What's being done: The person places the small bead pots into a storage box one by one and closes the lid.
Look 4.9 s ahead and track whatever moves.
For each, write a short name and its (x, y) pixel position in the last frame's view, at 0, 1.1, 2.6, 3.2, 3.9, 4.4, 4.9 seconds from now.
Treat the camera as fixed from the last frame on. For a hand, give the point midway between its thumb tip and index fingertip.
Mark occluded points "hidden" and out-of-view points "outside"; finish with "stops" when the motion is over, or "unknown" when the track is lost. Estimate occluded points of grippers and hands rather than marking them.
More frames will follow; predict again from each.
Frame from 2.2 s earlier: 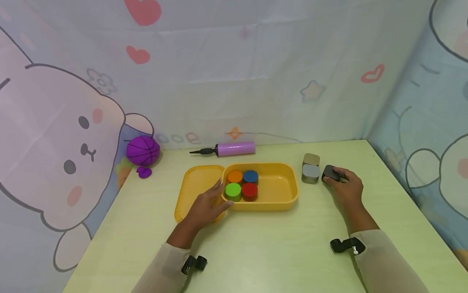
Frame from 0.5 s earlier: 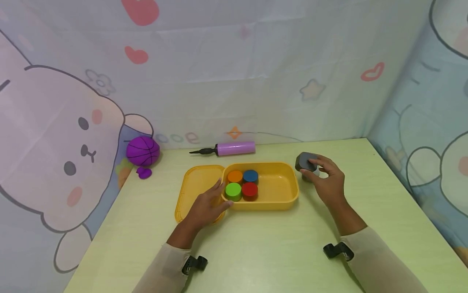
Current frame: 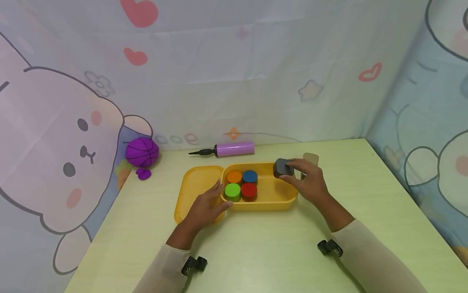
dark gray square bead pot: (283, 168) (268, 173) (265, 178) stops
right hand: (279, 170) (263, 173) (264, 173) (286, 164) (306, 165) (305, 169) (304, 170)

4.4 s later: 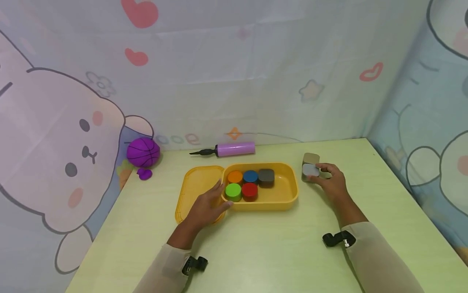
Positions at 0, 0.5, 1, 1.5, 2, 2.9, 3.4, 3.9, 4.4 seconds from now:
light gray square bead pot: (310, 172) (310, 172) (309, 168) (306, 162) (293, 167) (275, 182) (272, 185) (271, 190) (267, 190)
right hand: (306, 169) (305, 170) (304, 166) (303, 162) (291, 168) (273, 181) (269, 183) (268, 188) (267, 188)

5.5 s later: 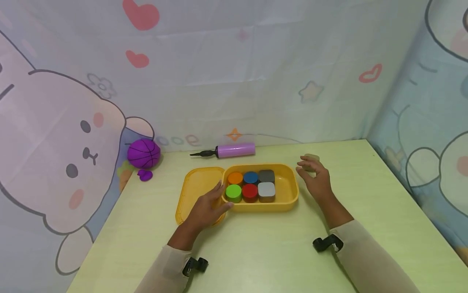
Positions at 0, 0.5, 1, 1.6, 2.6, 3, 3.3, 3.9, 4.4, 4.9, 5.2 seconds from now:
tan square bead pot: (312, 160) (310, 162) (310, 163) (310, 164) (296, 161) (286, 172) (284, 177) (283, 181) (283, 188) stops
right hand: (291, 165) (305, 162) (305, 162) (308, 164) (298, 163) (286, 174) (285, 177) (284, 181) (284, 183) (283, 182) (282, 179)

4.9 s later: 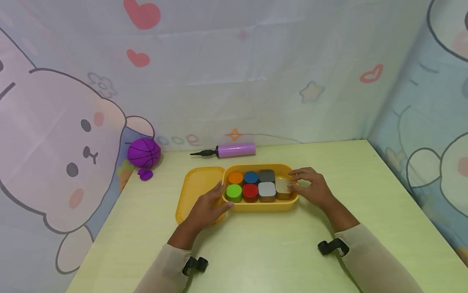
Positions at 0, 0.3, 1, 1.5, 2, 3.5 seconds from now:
left hand: (228, 190) (225, 189) (204, 176) (200, 178) (195, 175) (178, 168)
right hand: (284, 182) (282, 179) (251, 198) (230, 216) (226, 223) (210, 216)

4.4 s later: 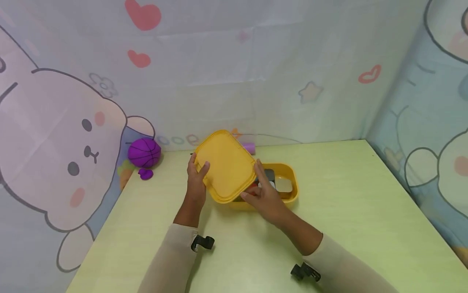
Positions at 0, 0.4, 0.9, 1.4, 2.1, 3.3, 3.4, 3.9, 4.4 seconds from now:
yellow box lid: (225, 166) (244, 162) (253, 161) (260, 152) (258, 148) (258, 168) (258, 169) (260, 178) (261, 181)
left hand: (202, 156) (215, 158) (217, 148) (219, 146) (224, 151) (229, 169) (229, 171) (232, 181) (233, 187)
right hand: (246, 174) (270, 165) (286, 154) (290, 145) (288, 150) (285, 171) (286, 173) (286, 182) (287, 186)

